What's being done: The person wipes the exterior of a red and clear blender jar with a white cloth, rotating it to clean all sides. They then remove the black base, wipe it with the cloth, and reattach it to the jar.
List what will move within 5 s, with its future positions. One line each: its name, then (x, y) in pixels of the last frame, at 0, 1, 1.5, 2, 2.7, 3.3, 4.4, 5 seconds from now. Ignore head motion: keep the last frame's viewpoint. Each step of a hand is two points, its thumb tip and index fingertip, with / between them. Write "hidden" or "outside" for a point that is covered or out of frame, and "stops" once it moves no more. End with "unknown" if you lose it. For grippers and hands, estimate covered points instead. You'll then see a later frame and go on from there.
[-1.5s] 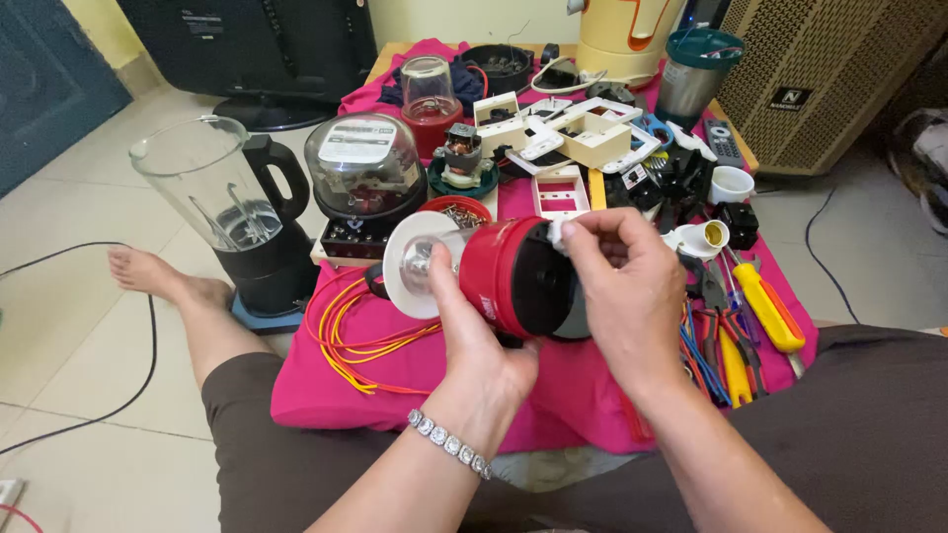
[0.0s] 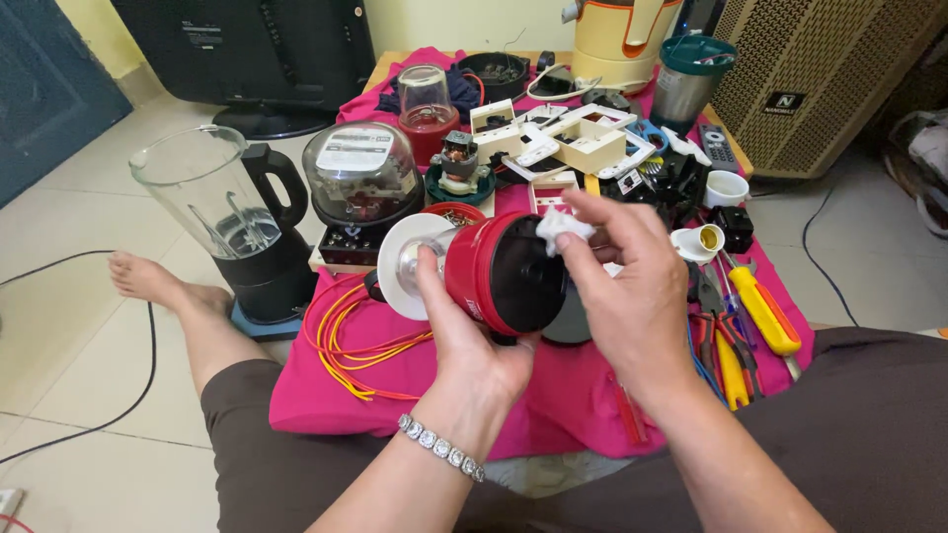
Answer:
red and clear lantern: (474, 271) (474, 273) (475, 272) (475, 274) (461, 263) (457, 259) (446, 262) (454, 235)
small crumpled white cloth: (560, 227) (549, 235) (561, 231) (611, 226) (535, 293) (549, 263) (496, 296) (498, 295)
left hand: (413, 231)/(488, 247) (416, 233)/(488, 251) (418, 227)/(492, 246) (416, 230)/(488, 252) (393, 232)/(468, 243) (401, 242)/(468, 225) (376, 232)/(455, 242) (410, 217)/(483, 228)
right hand: (565, 241)/(568, 194) (557, 243)/(549, 238) (555, 239)/(549, 207) (602, 221)/(600, 213) (523, 297)/(522, 284) (549, 270)/(558, 267) (496, 311)/(498, 299) (497, 312)/(494, 280)

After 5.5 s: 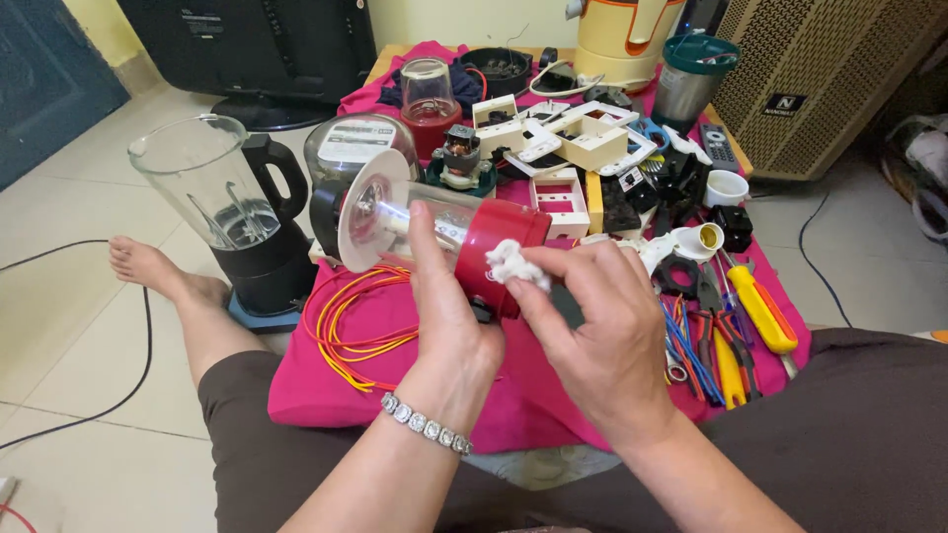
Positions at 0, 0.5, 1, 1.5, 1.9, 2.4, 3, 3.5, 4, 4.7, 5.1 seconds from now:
red and clear lantern: (444, 237) (466, 229) (470, 237) (457, 232) (451, 228) (439, 230) (434, 249) (424, 246) (432, 222) (429, 220) (444, 217)
small crumpled white cloth: (514, 265) (578, 218) (573, 239) (543, 258) (542, 247) (545, 250) (528, 259) (542, 269) (496, 268) (509, 280) (509, 287)
left hand: (414, 212)/(455, 214) (435, 182)/(469, 204) (389, 218)/(478, 225) (405, 202)/(480, 219) (431, 178)/(464, 219) (408, 179)/(448, 231) (417, 191)/(444, 255) (410, 188)/(440, 243) (444, 175)/(416, 226) (406, 180)/(426, 227) (437, 175)/(434, 213)
right hand: (514, 286)/(529, 256) (590, 220)/(584, 239) (571, 233)/(574, 211) (524, 265)/(543, 252) (541, 253)/(543, 240) (550, 251)/(547, 238) (529, 274)/(522, 249) (545, 277)/(537, 259) (511, 290)/(486, 284) (525, 272)/(524, 271) (527, 270)/(528, 280)

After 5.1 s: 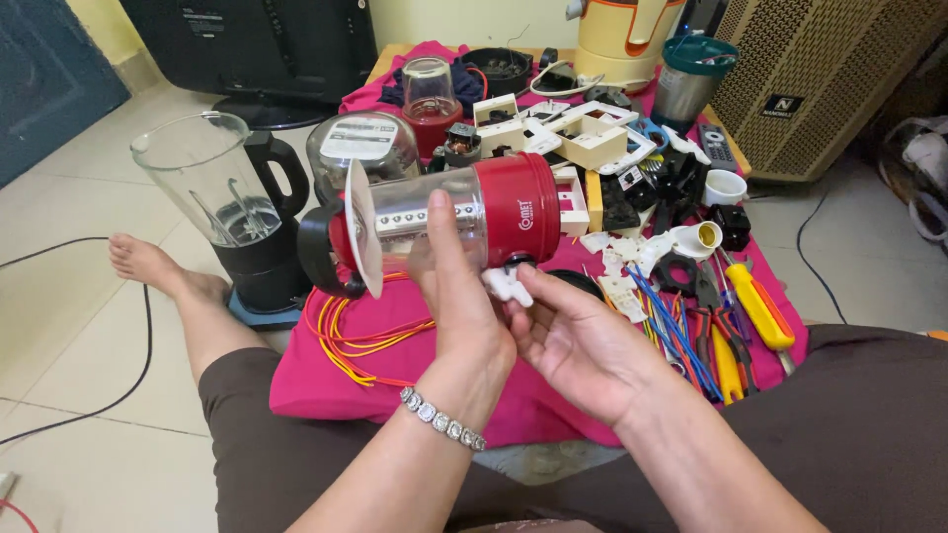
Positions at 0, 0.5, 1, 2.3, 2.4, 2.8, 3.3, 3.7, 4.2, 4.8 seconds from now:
red and clear lantern: (441, 216) (433, 231) (474, 230) (491, 251) (484, 247) (513, 251) (548, 249) (492, 246) (520, 246) (528, 241)
small crumpled white cloth: (507, 286) (543, 255) (556, 232) (503, 280) (500, 281) (579, 249) (565, 247) (554, 246) hidden hidden
left hand: (435, 174)/(432, 212) (367, 222)/(447, 231) (422, 238)/(510, 243) (482, 220)/(508, 222) (484, 220)/(498, 220) (520, 208)/(502, 218) (529, 224)/(496, 231) (523, 208)/(448, 223) (527, 204)/(475, 207) (590, 268)/(480, 195)
right hand: (524, 269)/(525, 279) (553, 244)/(554, 246) (558, 228)/(563, 209) (524, 287)/(513, 270) (521, 289)/(510, 270) (572, 254)/(568, 257) (609, 278)/(590, 283) (550, 254)/(536, 242) (583, 240)/(551, 267) (591, 253)/(567, 267)

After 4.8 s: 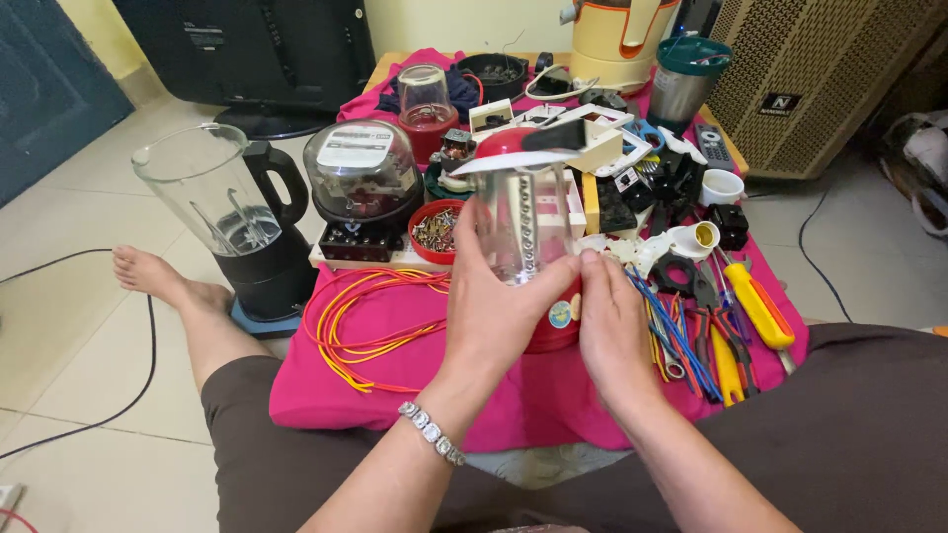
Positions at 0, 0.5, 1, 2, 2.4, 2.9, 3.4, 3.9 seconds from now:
red and clear lantern: (524, 241) (498, 238) (485, 237) (494, 240) (495, 244) (489, 240) (501, 245) (513, 245)
small crumpled white cloth: hidden (565, 261) (558, 275) (559, 285) (556, 292) (547, 299) (552, 302) (558, 313)
left hand: (585, 267)/(476, 196) (551, 254)/(442, 199) (539, 250)/(435, 208) (545, 250)/(450, 196) (541, 257)/(448, 204) (535, 261)/(448, 194) (546, 273)/(462, 195) (556, 276)/(474, 187)
right hand: (588, 252)/(565, 266) (567, 276)/(554, 309) (561, 281)/(547, 266) (561, 284)/(551, 270) (560, 286)/(553, 271) (544, 309)/(538, 280) (542, 307)/(537, 292) (551, 310)/(545, 302)

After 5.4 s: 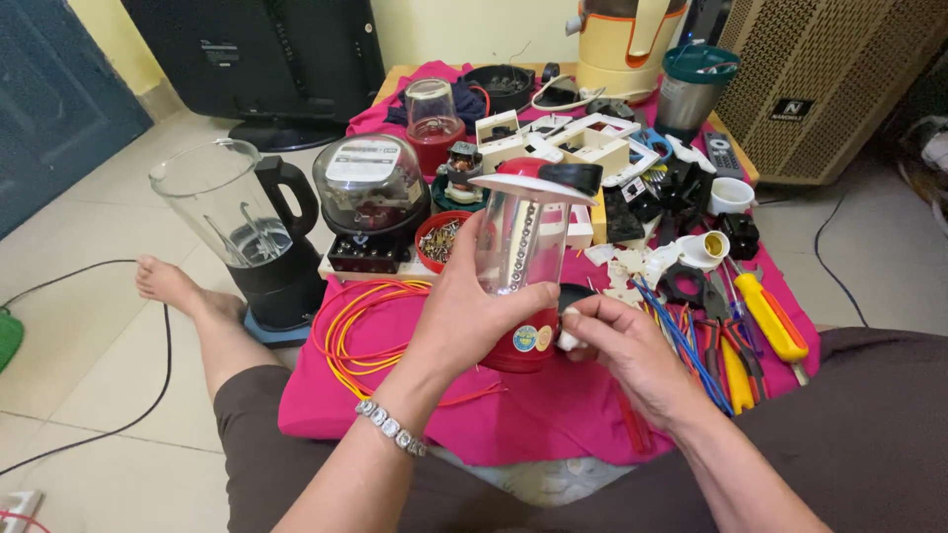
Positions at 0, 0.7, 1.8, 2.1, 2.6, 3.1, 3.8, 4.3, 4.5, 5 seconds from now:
red and clear lantern: (523, 264) (517, 260) (495, 269) (484, 268) (485, 268) (500, 268) (515, 277) (487, 253) (487, 249) (498, 248)
small crumpled white cloth: (569, 332) (575, 319) (538, 292) (540, 288) (540, 291) (557, 288) (566, 278) (536, 323) (524, 340) (524, 345)
left hand: (563, 295)/(485, 211) (542, 278)/(486, 216) (527, 259)/(469, 255) (503, 241)/(463, 255) (504, 248)/(460, 258) (529, 257)/(471, 251) (518, 257)/(497, 259) (438, 230)/(502, 245) (432, 231)/(504, 236) (445, 228)/(521, 244)
right hand: (566, 319)/(560, 316) (579, 307)/(567, 315) (549, 294)/(539, 287) (543, 295)/(538, 289) (549, 292)/(542, 295) (565, 283)/(553, 286) (572, 281)/(561, 280) (559, 297)/(532, 311) (534, 319)/(507, 324) (533, 320)/(514, 319)

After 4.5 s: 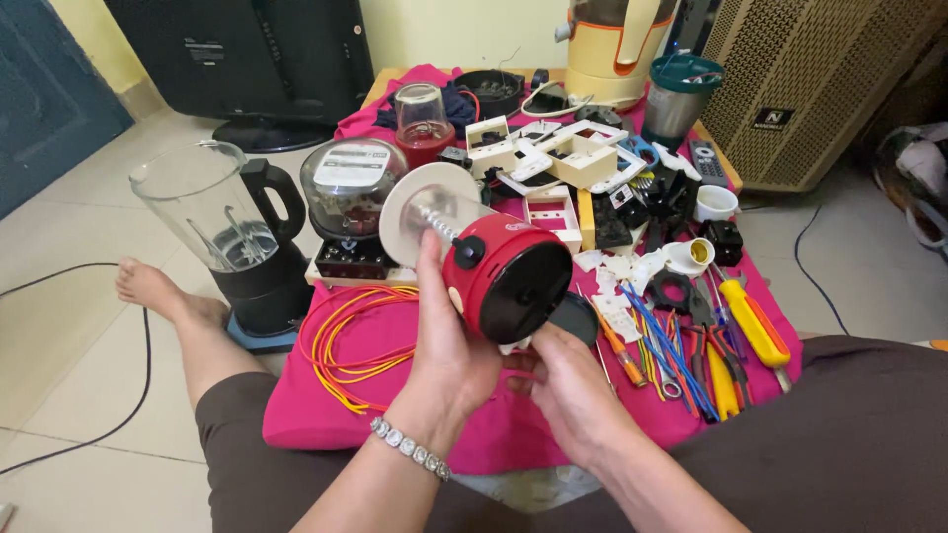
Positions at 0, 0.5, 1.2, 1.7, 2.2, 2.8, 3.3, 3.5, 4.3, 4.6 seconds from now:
red and clear lantern: (478, 256) (490, 255) (509, 279) (495, 271) (497, 259) (514, 249) (499, 266) (500, 257) (506, 259) (509, 259)
small crumpled white cloth: (515, 346) (516, 352) (546, 314) (567, 288) hidden hidden hidden (549, 345) (565, 295) (573, 274)
left hand: (423, 238)/(496, 243) (436, 235)/(513, 251) (484, 244)/(522, 259) (494, 240)/(480, 259) (476, 228)/(495, 248) (487, 217)/(487, 234) (493, 238)/(500, 252) (472, 245)/(512, 253) (484, 236)/(516, 255) (496, 241)/(491, 237)
right hand: (526, 326)/(499, 331) (525, 326)/(505, 325) (594, 303)/(562, 308) (579, 290)/(562, 297) (554, 308)/(548, 316) (590, 283)/(577, 292) (564, 302)/(562, 313) (554, 326)/(533, 331) (580, 288)/(571, 301) (580, 275)/(573, 279)

